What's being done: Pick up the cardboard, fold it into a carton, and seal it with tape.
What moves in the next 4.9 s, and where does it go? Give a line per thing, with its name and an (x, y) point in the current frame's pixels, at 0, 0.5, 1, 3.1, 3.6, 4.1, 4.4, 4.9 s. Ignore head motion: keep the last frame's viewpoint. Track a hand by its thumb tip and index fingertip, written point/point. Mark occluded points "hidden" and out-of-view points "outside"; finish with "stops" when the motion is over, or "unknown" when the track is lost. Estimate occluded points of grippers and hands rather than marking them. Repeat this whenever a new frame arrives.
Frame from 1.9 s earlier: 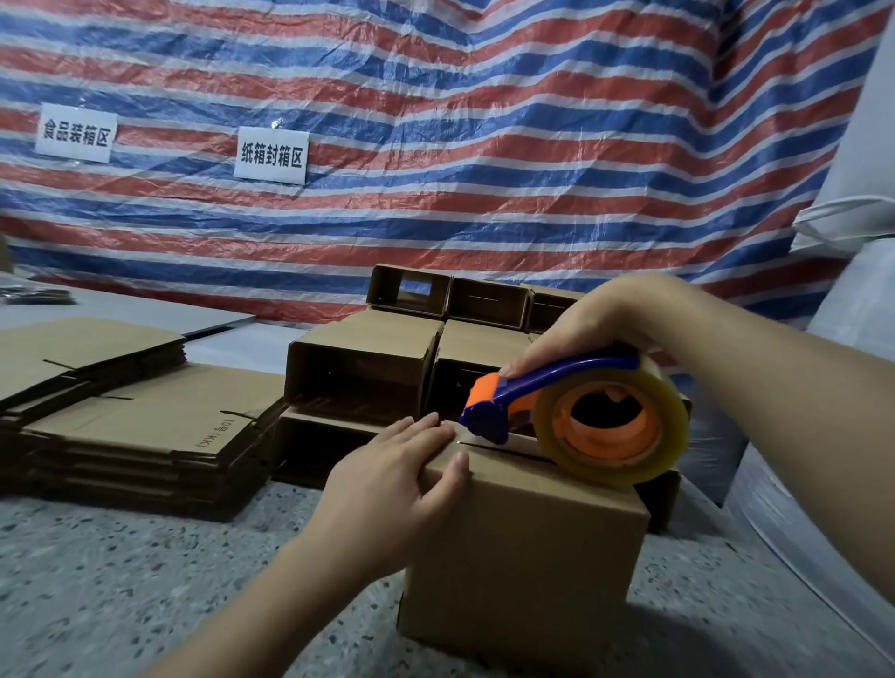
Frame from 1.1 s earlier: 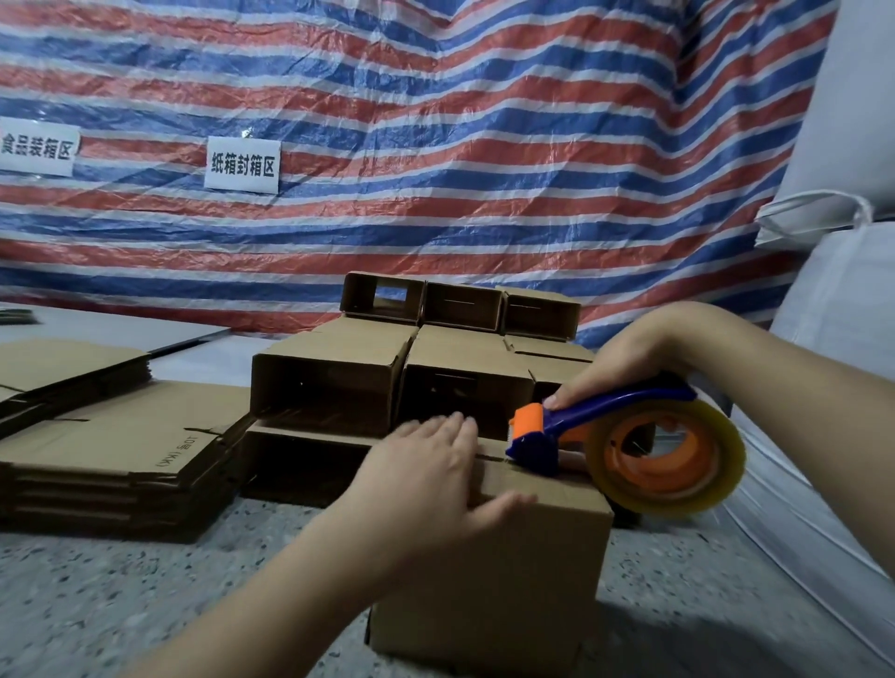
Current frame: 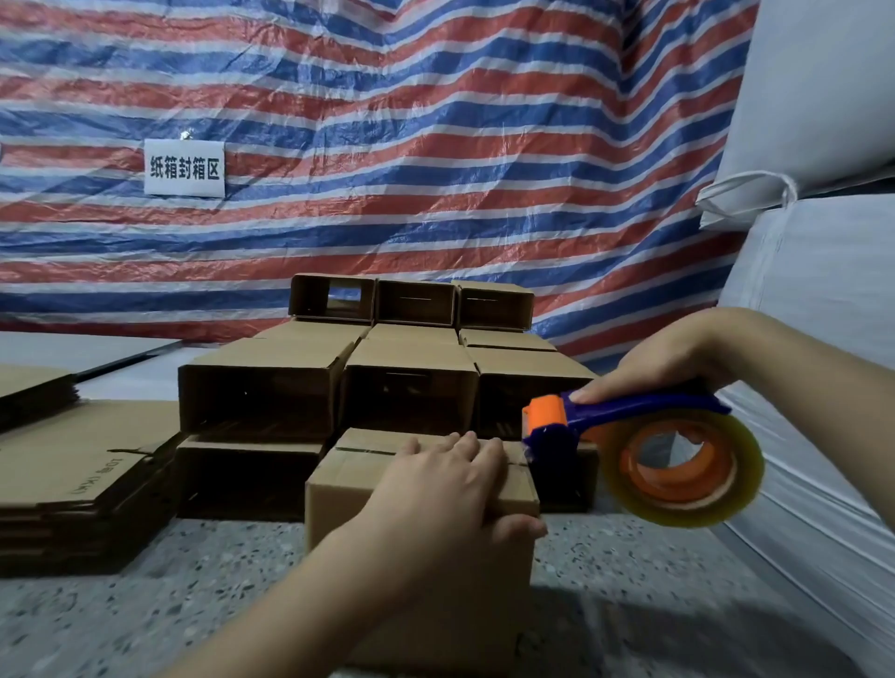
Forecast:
blue and orange tape dispenser: (650, 450) (670, 476) (590, 527) (646, 617) stops
brown cardboard carton: (422, 552) (422, 558) (419, 552) (413, 559) (408, 556) (392, 586) (357, 433) (316, 256)
left hand: (540, 528)/(502, 433) (543, 525)/(524, 442) (543, 523)/(528, 441) (370, 416)/(345, 403) unknown
right hand: (575, 411)/(614, 429) (579, 467)/(635, 448) (559, 520)/(618, 540) (524, 457)/(521, 428) (505, 484)/(471, 507) (507, 498)/(512, 543) (454, 383)/(437, 394) (376, 218)/(379, 234)

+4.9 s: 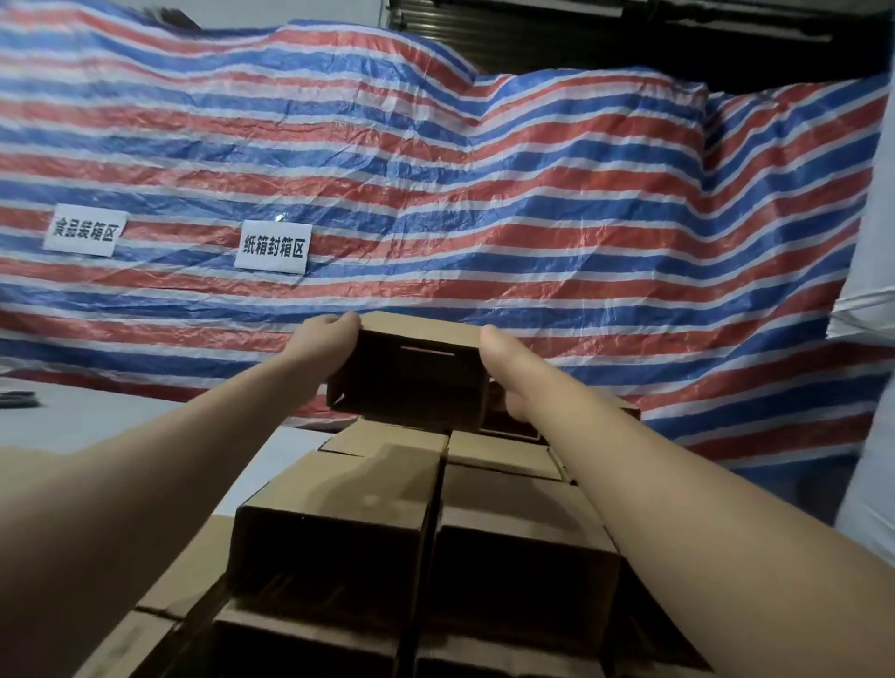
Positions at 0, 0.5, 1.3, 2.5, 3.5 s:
brown cardboard carton: (413, 370) (397, 405) (390, 410) (390, 423) (390, 423)
brown cardboard carton: (175, 587) (175, 587) (175, 587) (95, 584) (433, 388)
left hand: (353, 318)/(361, 342) (356, 361)/(360, 378) (289, 377)/(279, 401) outside/(105, 676) (237, 208)/(292, 239)
right hand: (487, 331)/(483, 345) (447, 381)/(442, 391) (443, 360)/(467, 359) (412, 525)/(436, 520) (671, 191)/(630, 254)

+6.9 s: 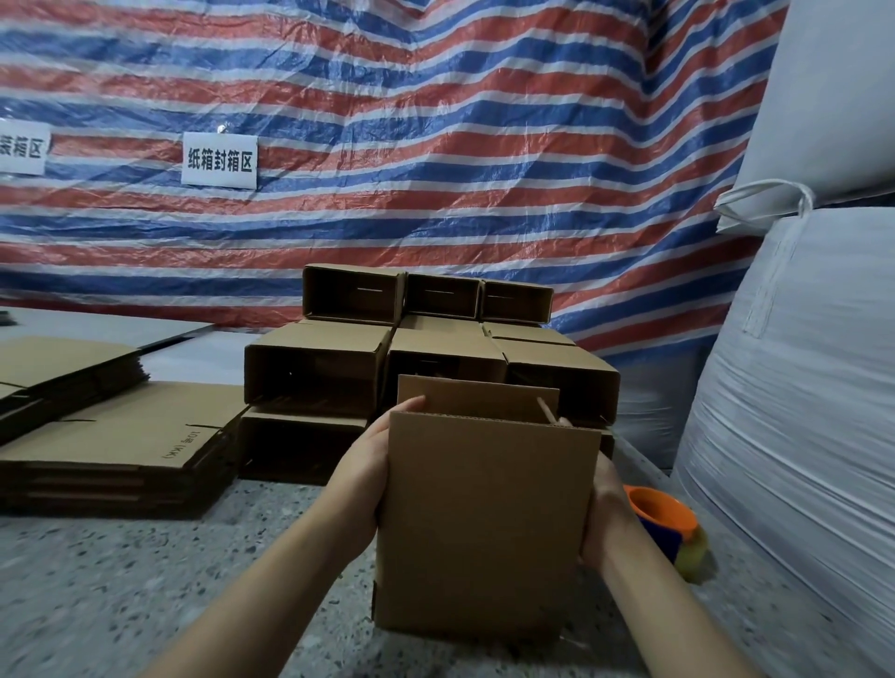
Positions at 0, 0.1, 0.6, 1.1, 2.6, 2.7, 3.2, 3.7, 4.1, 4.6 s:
blue and orange tape dispenser: (664, 528) (664, 528) (664, 528) (664, 528) (664, 528) (664, 528) (624, 525) (637, 432) (542, 362) (523, 375)
brown cardboard carton: (482, 510) (482, 513) (481, 513) (480, 522) (483, 533) (483, 536) (482, 534) (482, 532) stops
left hand: (418, 415)/(429, 396) (419, 418)/(435, 405) (416, 418)/(428, 430) (412, 411)/(428, 425) (506, 425)/(502, 390) (537, 469)/(527, 423) (533, 469)/(522, 423) (534, 471)/(519, 425) (530, 461)/(518, 424) (425, 325)/(455, 367)
right hand: (548, 456)/(536, 460) (553, 430)/(541, 463) (585, 409)/(536, 433) (561, 420)/(537, 439) (567, 434)/(545, 437) (568, 437)/(546, 435) (594, 490)/(639, 529) (626, 418)/(645, 452) (539, 305)/(532, 345) (523, 319)/(519, 354)

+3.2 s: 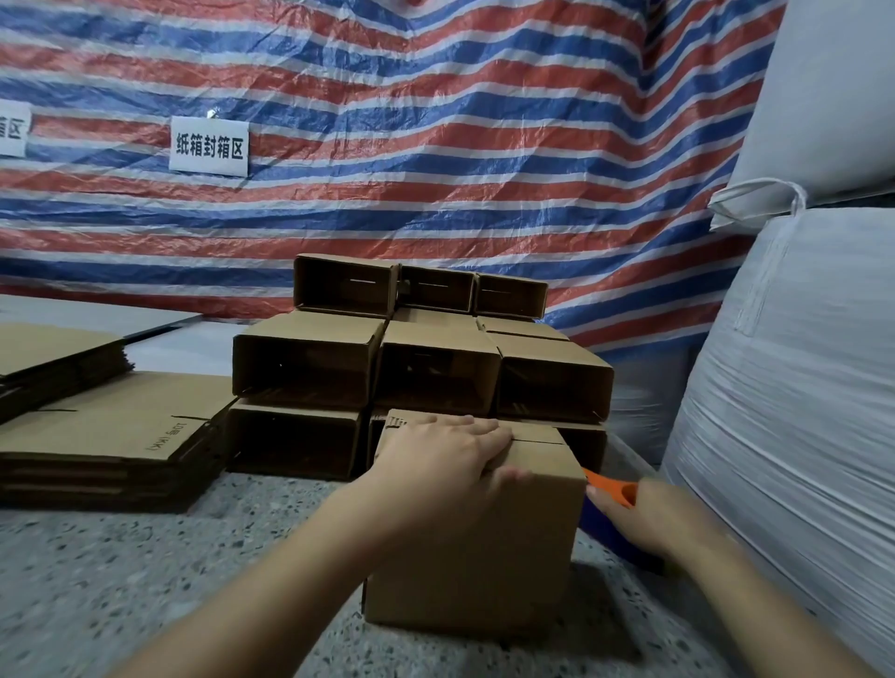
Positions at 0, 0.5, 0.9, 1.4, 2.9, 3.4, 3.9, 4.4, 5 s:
blue and orange tape dispenser: (615, 520) (631, 427) (541, 356) (521, 368) (495, 386) (493, 386) (493, 389) (498, 387) (530, 384)
left hand: (527, 464)/(517, 417) (529, 466)/(514, 420) (525, 456)/(512, 418) (420, 317)/(450, 361) (366, 417)/(358, 450) (378, 423)/(383, 466) (424, 427)/(398, 389) (420, 434)/(400, 386) (421, 430)/(408, 414)
right hand: (586, 485)/(629, 523) (620, 414)/(638, 448) (537, 299)/(528, 339) (520, 313)/(515, 348) (458, 341)/(490, 361) (457, 341)/(485, 363) (458, 343)/(483, 366) (457, 339)/(485, 361) (486, 346)/(514, 358)

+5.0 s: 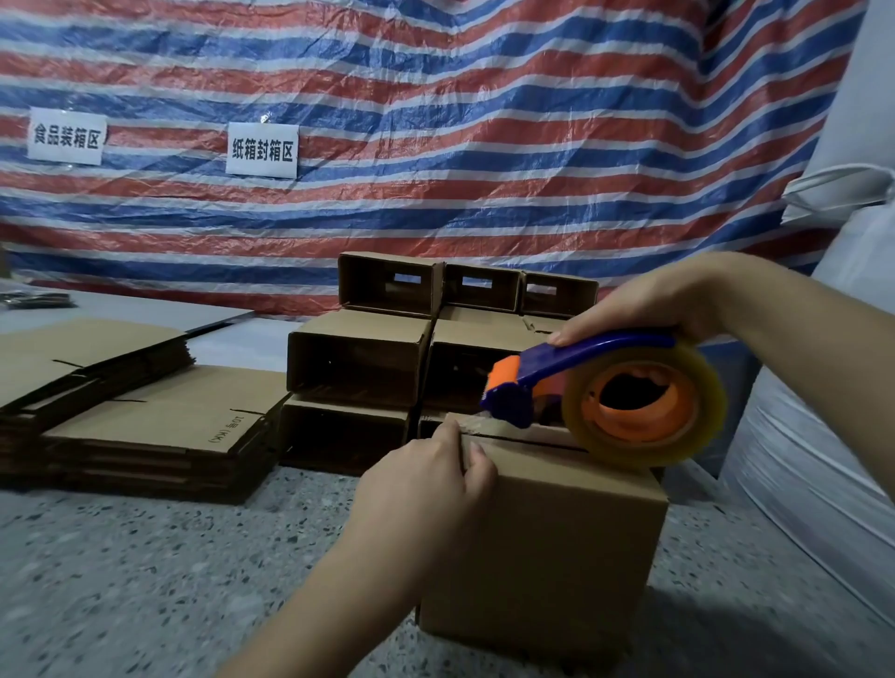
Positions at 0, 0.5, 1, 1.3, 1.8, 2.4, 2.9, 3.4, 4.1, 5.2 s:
blue and orange tape dispenser: (615, 393) (666, 410) (740, 443) (739, 453) (791, 475) (868, 475) (707, 518) (705, 545) (754, 560) (754, 560)
left hand: (482, 435)/(465, 418) (521, 439)/(504, 382) (567, 493)/(515, 425) (621, 516)/(557, 412) (626, 517)/(581, 423) (681, 529)/(636, 436) (688, 527)/(655, 443) (683, 524)/(652, 445) (679, 529)/(630, 436) (459, 441)/(453, 409)
right hand: (554, 348)/(576, 361) (585, 373)/(607, 383) (661, 393)/(683, 418) (665, 395)/(682, 428) (712, 416)/(737, 457) (786, 423)/(807, 464) (671, 505)/(727, 527) (695, 454)/(681, 511) (632, 472)/(592, 502) (626, 462)/(586, 464)

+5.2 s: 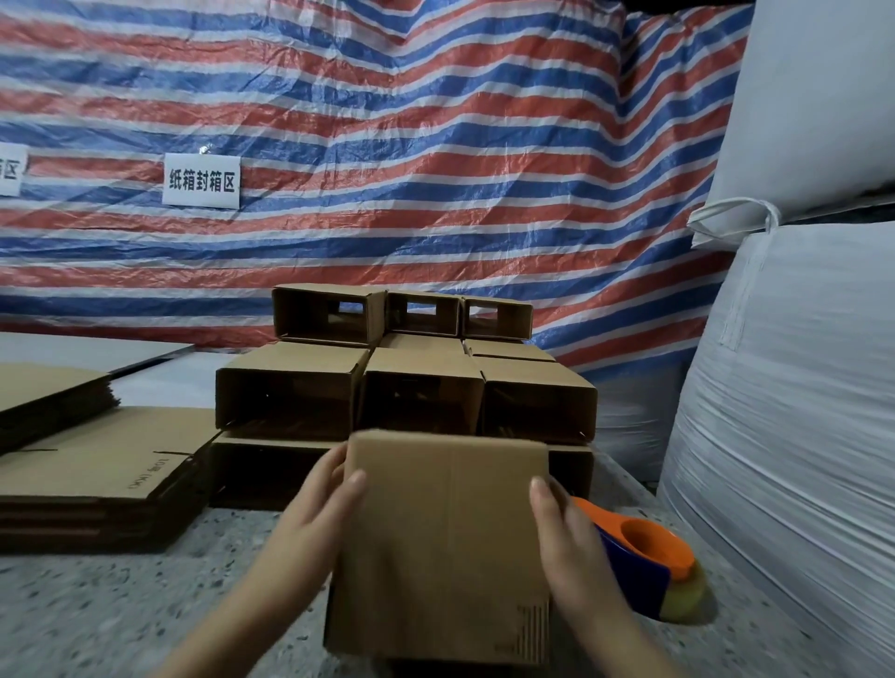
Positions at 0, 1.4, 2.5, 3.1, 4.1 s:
brown cardboard carton: (443, 545) (442, 275) (420, 315) (414, 307) (410, 309)
flat brown cardboard blank: (98, 452) (98, 452) (98, 452) (98, 452) (68, 456)
left hand: (370, 469)/(370, 438) (386, 223)/(383, 247) (390, 264)/(381, 281) (239, 268)/(228, 288) (159, 479)/(141, 468)
right hand: (532, 477)/(504, 481) (490, 244)/(472, 262) (467, 283)/(474, 301) (447, 269)/(453, 290) (386, 339)/(384, 370)

